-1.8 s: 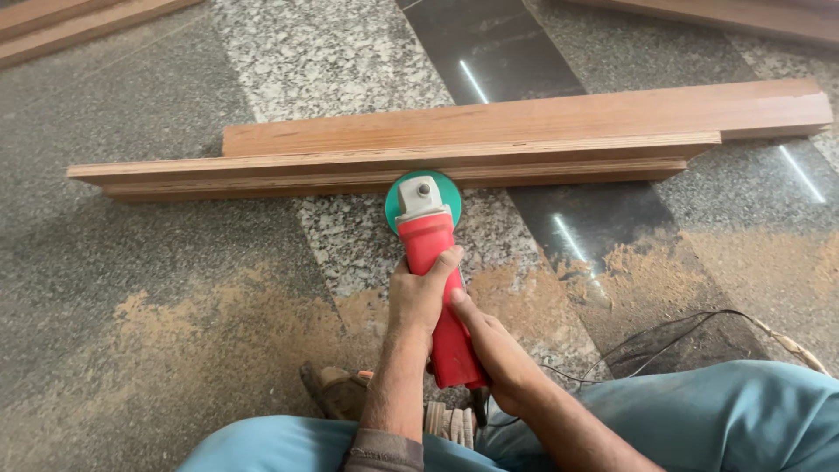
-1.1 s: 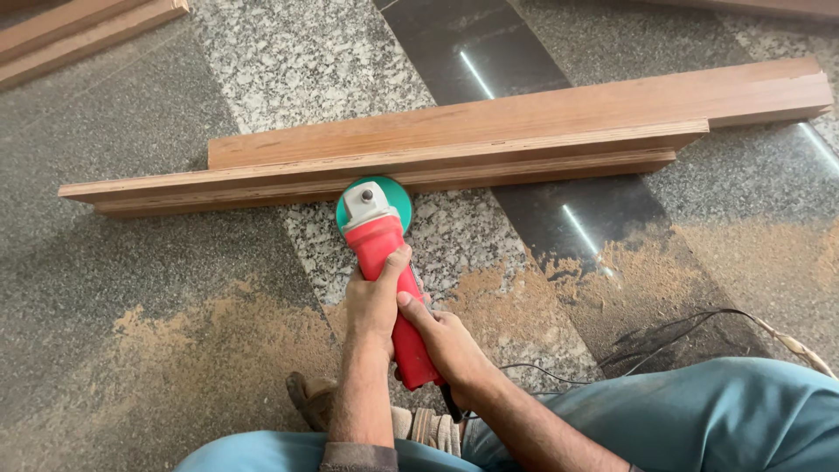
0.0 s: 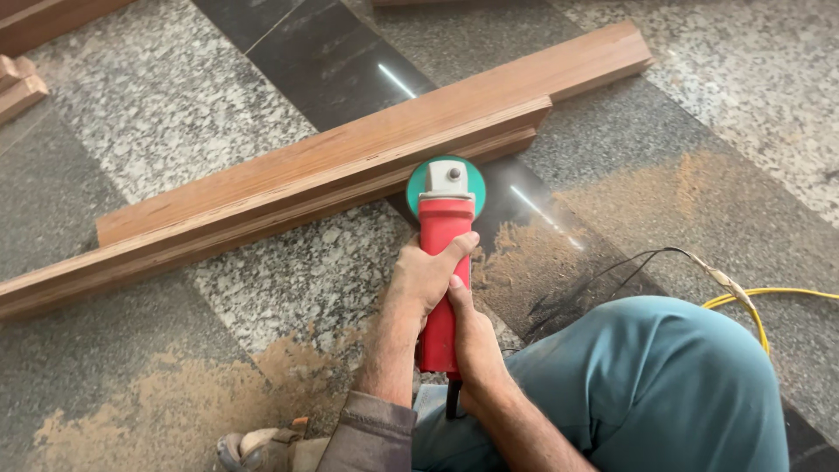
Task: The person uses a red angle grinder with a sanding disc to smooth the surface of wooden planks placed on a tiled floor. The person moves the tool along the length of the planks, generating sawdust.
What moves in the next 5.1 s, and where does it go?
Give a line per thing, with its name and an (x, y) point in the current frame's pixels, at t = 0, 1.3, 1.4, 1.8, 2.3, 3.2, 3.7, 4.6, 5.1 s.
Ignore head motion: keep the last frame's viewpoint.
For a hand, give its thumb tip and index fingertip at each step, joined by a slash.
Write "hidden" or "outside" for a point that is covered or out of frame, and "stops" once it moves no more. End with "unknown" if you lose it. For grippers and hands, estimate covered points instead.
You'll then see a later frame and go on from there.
red angle grinder: (446, 240) (521, 210) (525, 214) (464, 238) (464, 241) (283, 299) (461, 246) (257, 331) (247, 336)
left hand: (470, 239)/(455, 235) (553, 215)/(527, 219) (556, 217)/(527, 218) (491, 237)/(474, 246) (493, 241)/(476, 240) (297, 282)/(306, 285) (486, 252)/(462, 253) (259, 321)/(277, 313) (246, 324)/(269, 312)
right hand: (460, 282)/(426, 307) (523, 254)/(479, 271) (529, 256)/(481, 267) (474, 282)/(442, 310) (476, 285)/(442, 305) (308, 330)/(306, 368) (473, 292)/(444, 298) (410, 238)/(393, 178) (437, 213)/(452, 155)

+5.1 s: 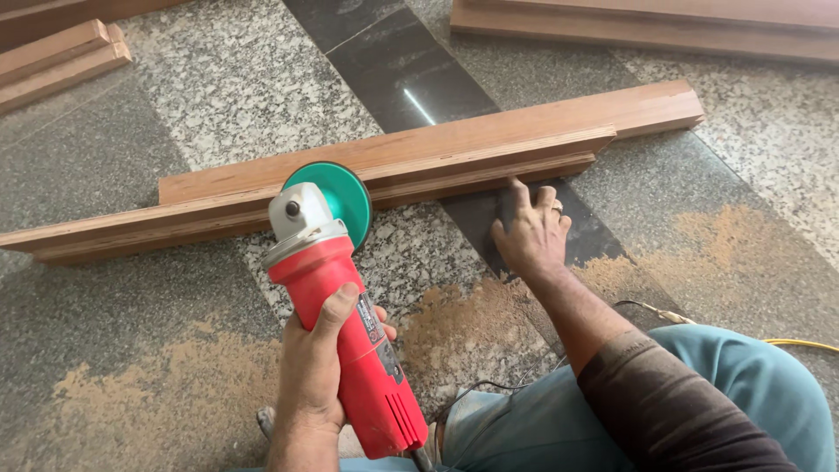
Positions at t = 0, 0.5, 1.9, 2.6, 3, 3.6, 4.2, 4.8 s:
red angle grinder: (336, 304) (323, 302) (247, 326) (399, 291) (409, 289) (414, 289) stops
stepped wooden plank: (380, 181) (406, 188) (624, 197) (650, 204) stops
left hand: (346, 290)/(352, 287) (336, 293)/(348, 281) (232, 310)/(275, 292) (412, 278)/(415, 275) (423, 271)/(425, 279) (430, 272)/(429, 283) stops
right hand: (496, 226)/(521, 175) (388, 191)/(391, 161) (602, 211)/(597, 186) (389, 381)/(398, 371) (395, 366)/(405, 348) (395, 366)/(405, 350) (398, 368)/(409, 353) (402, 367)/(409, 349)

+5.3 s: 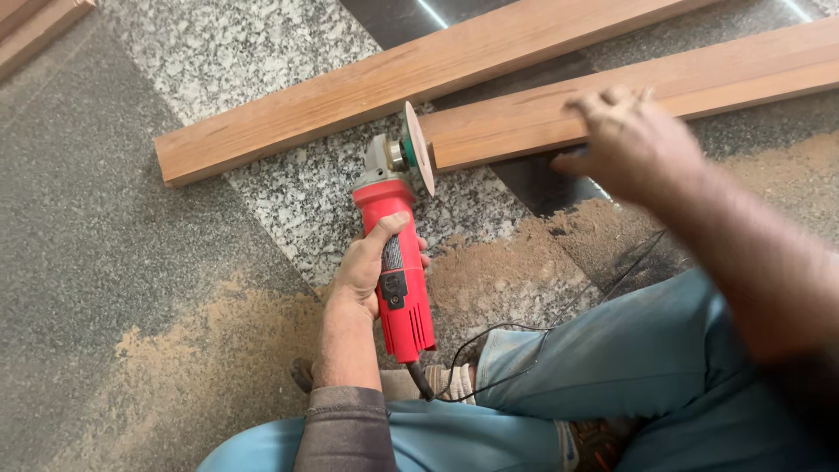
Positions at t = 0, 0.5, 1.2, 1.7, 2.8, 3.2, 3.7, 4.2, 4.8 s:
red angle grinder: (392, 236) (395, 239) (397, 246) (393, 232) (395, 240) (392, 226) (396, 238) (368, 282) (275, 294)
stepped wooden plank: (682, 87) (680, 79) (676, 79) (680, 75) (681, 75) (687, 77) (683, 71) (688, 79) (579, 119)
left hand: (400, 219)/(414, 235) (402, 218)/(415, 236) (406, 227)/(417, 244) (402, 210)/(414, 227) (404, 218)/(418, 240) (400, 204)/(413, 226) (406, 218)/(415, 233) (372, 256)/(393, 273) (257, 271)/(294, 262)
right hand: (558, 167)/(575, 107) (570, 146)/(571, 101) (569, 146)/(570, 100) (569, 146)/(570, 99) (565, 145)/(568, 96) (564, 146)/(568, 100) (565, 138)/(570, 92) (537, 152)/(551, 102) (419, 186)/(392, 177)

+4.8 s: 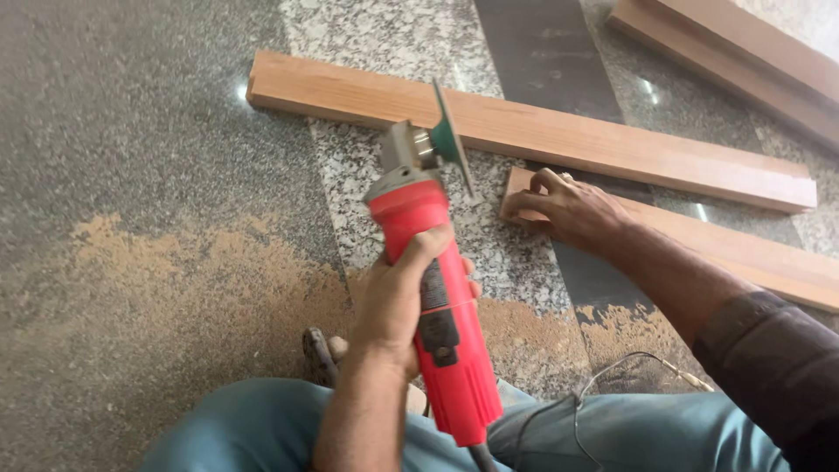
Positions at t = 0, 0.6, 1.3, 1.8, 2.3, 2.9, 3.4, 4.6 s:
red angle grinder: (426, 262) (437, 264) (448, 260) (481, 278) (481, 287) (482, 280) (487, 251) (393, 306)
stepped wooden plank: (734, 256) (723, 263) (716, 250) (769, 265) (769, 270) (774, 271) (777, 267) (757, 264)
left hand: (441, 231)/(451, 241) (454, 229)/(458, 229) (468, 235)/(470, 241) (503, 263)/(494, 281) (504, 272)/(493, 292) (506, 265)/(494, 288) (511, 239)/(498, 266) (405, 276)/(426, 298)
right hand: (527, 233)/(509, 212) (529, 237)/(517, 195) (542, 240)/(541, 212) (600, 249)/(618, 211) (597, 254)/(618, 212) (595, 252)/(618, 212) (595, 253)/(618, 213) (613, 231)/(627, 204)

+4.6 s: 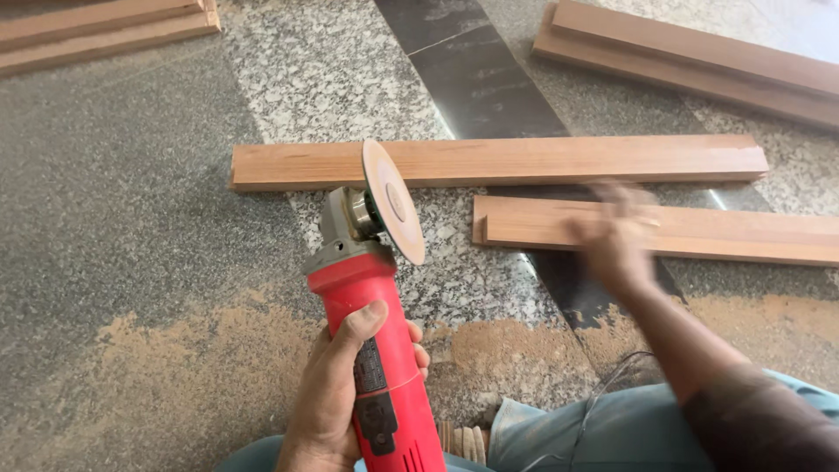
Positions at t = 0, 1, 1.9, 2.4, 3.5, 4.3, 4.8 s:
red angle grinder: (370, 334) (350, 342) (157, 399) (229, 361) (455, 326) (475, 312) (478, 312)
stepped wooden plank: (714, 235) (784, 177) (632, 239) (616, 237) (727, 262) (724, 256) (721, 253)
left hand: (373, 306)/(402, 323) (346, 309)/(368, 302) (89, 395)/(167, 336) (195, 333)/(246, 306) (469, 306)/(469, 310) (489, 294)/(492, 321) (494, 294)/(495, 321)
right hand: (580, 229)/(587, 203) (680, 209)/(701, 183) (648, 267)/(658, 219) (640, 218)/(643, 183) (553, 259)/(539, 229) (558, 259)/(564, 219) (559, 259)/(564, 220)

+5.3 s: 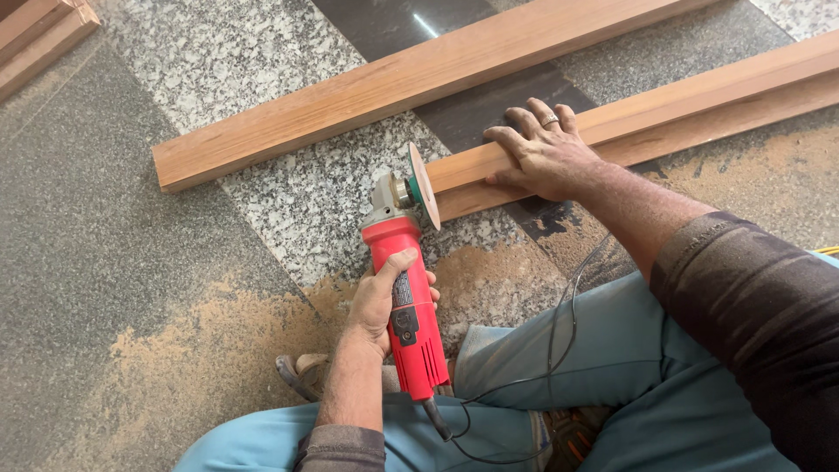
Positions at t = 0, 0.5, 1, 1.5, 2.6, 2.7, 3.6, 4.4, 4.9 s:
red angle grinder: (401, 274) (401, 269) (399, 254) (399, 246) (401, 271) (400, 267) (398, 257) (399, 266) (396, 249)
left hand: (409, 251)/(426, 273) (408, 248)/(424, 270) (405, 233)/(424, 259) (404, 225)/(420, 246) (408, 249)/(425, 274) (406, 246)/(423, 272) (406, 235)/(421, 261) (406, 245)/(420, 269) (404, 227)/(416, 251)

